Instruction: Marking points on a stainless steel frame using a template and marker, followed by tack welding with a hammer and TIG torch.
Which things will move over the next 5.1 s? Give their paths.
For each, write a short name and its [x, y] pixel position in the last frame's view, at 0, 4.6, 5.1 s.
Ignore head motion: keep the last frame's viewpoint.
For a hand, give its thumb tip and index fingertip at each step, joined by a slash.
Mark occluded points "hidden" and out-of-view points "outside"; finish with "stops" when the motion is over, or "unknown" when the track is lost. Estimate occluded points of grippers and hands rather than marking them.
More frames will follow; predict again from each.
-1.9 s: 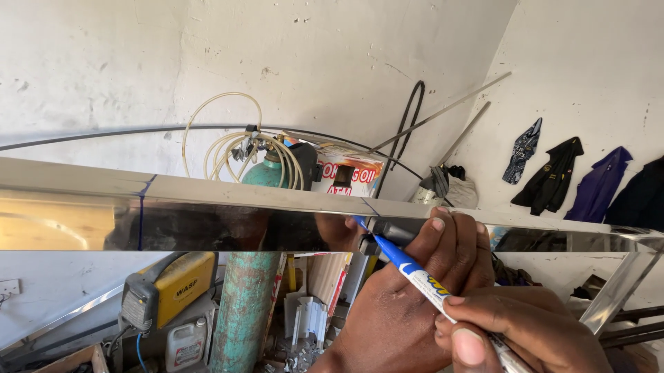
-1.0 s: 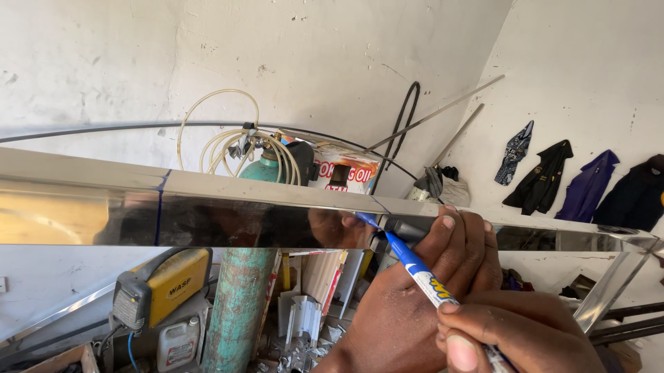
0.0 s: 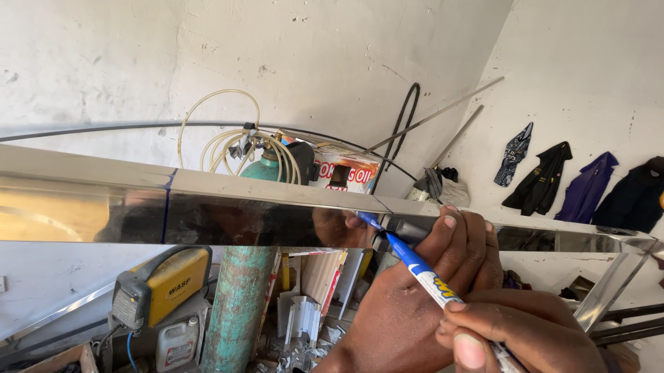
black plastic template: [418, 229] outside outside
left hand: [481, 276]/[483, 228] outside/[75, 244] outside/[71, 244]

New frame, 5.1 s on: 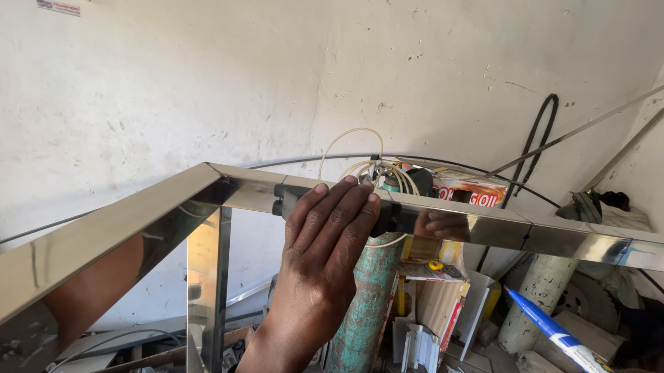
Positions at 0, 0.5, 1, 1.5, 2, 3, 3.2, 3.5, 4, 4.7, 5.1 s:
blue and white marker pen: hidden [556, 339] [492, 289] [516, 305] [497, 297] [478, 290] [479, 292] [482, 288] [537, 307] [265, 192] [241, 209]
blue marker cap: hidden hidden outside outside [595, 367] [570, 362] [573, 362] [576, 355] outside [307, 166] [270, 198]
left hand: [337, 229]/[375, 202] [338, 234]/[382, 203] [335, 234]/[380, 205] [323, 237]/[377, 205] [323, 241]/[377, 206] [332, 238]/[376, 208] [328, 239]/[376, 208] [332, 239]/[377, 208] [326, 239]/[376, 207] [329, 254]/[359, 225] [339, 241]/[347, 242]

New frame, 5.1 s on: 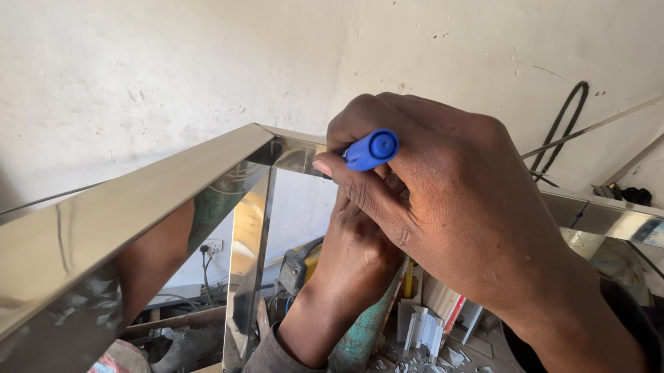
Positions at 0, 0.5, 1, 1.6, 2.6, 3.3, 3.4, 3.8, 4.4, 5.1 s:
blue and white marker pen: [348, 157] [338, 175] [342, 183] [346, 183] [400, 210] stops
blue marker cap: [373, 149] [365, 186] [368, 194] [373, 193] [471, 251] [461, 252] [465, 252] [465, 251] [463, 250] [469, 248]
left hand: [396, 203]/[405, 203] [379, 222]/[390, 239] [387, 220]/[393, 234] [389, 221]/[399, 229] [301, 257]/[315, 230] stops
right hand: [322, 160]/[345, 157] [323, 182]/[334, 177] [333, 186]/[339, 181] [417, 160]/[437, 147] [371, 187]/[371, 184] [365, 187]/[362, 184] stops

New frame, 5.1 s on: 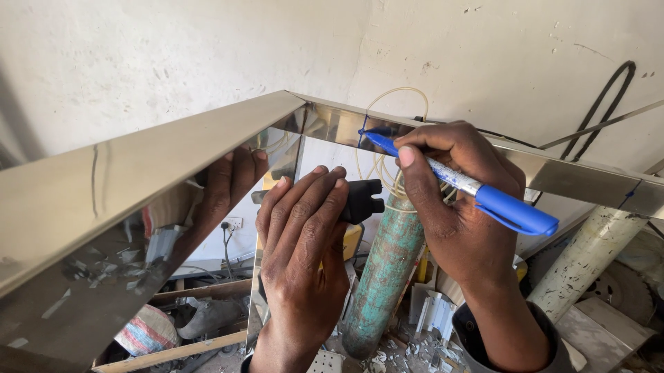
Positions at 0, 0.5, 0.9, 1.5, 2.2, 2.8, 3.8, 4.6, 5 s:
blue and white marker pen: [439, 171] [438, 169] [588, 195] [569, 219] [563, 214] [566, 215] [437, 172] [435, 169] [458, 176]
blue marker cap: [516, 211] [512, 207] outside outside [663, 283] outside [505, 216] [503, 211] [532, 220]
black plastic template: [353, 201] [353, 201] [360, 203] [366, 207] [367, 207] [374, 210] [364, 206] stops
left hand: [335, 216]/[347, 189] [338, 216]/[350, 190] [343, 218]/[355, 194] [351, 220]/[360, 197] [352, 222]/[362, 197] [360, 224]/[370, 200] [349, 221]/[359, 196] [345, 220]/[354, 192] [344, 219]/[354, 192]
right hand: [407, 146]/[402, 145] [402, 145]/[398, 143] [556, 159]/[543, 147] [531, 182]/[531, 179] [525, 181]/[526, 178] [528, 182]/[529, 178] [413, 157]/[408, 151] [407, 156]/[403, 150] [428, 160]/[423, 151]

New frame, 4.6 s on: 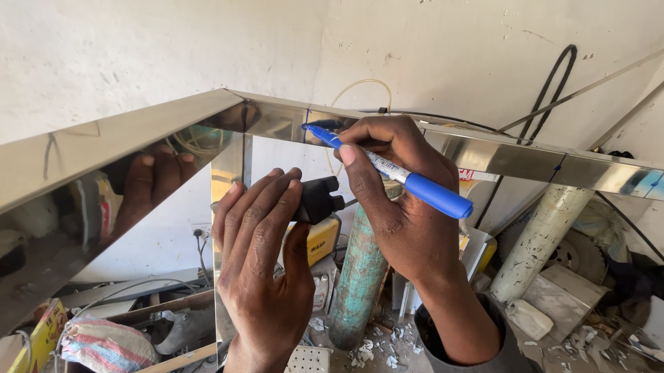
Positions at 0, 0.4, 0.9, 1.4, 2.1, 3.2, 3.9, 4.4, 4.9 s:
blue and white marker pen: [375, 161] [396, 166] [536, 216] [525, 301] [450, 299] [463, 314] [458, 310] [432, 303] [406, 278]
blue marker cap: [439, 196] [464, 202] [612, 240] [602, 357] [481, 351] [538, 365] [503, 361] [485, 358] outside
black plastic template: [308, 200] [308, 201] [346, 231] [407, 298] [442, 318] [446, 333] [448, 331] [423, 323] [394, 299]
left hand: [294, 217]/[301, 189] [294, 217]/[301, 189] [344, 233]/[320, 188] [448, 290]/[429, 269] [491, 323]/[478, 316] [497, 334]/[490, 333] [500, 333]/[487, 334] [465, 316]/[454, 319] [431, 287]/[432, 292]
right hand: [346, 150]/[344, 144] [366, 153]/[363, 143] [518, 212]/[512, 202] [546, 318]/[548, 312] [482, 356]/[456, 341] outside/[518, 349] [503, 368]/[485, 353] [481, 364]/[475, 340] outside/[499, 371]

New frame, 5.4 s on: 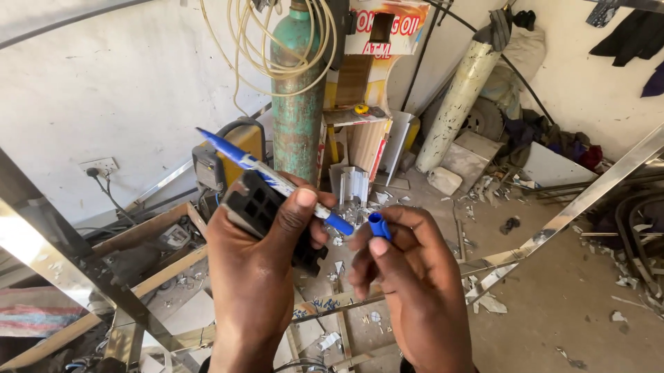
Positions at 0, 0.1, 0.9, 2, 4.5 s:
blue and white marker pen: [278, 183] [293, 187] [320, 223] [327, 245] hidden
blue marker cap: [379, 226] [393, 235] [413, 201] [379, 194] hidden
black plastic template: [261, 212] [275, 212] [286, 246] [285, 262] [433, 213]
left hand: [310, 188]/[319, 202] [326, 191]/[320, 201] [330, 234]/[327, 242] [331, 257]/[321, 265] [427, 219]/[427, 202]
right hand: [375, 242]/[369, 220] [366, 243]/[352, 229] [408, 207]/[379, 182] [395, 190]/[382, 188] outside

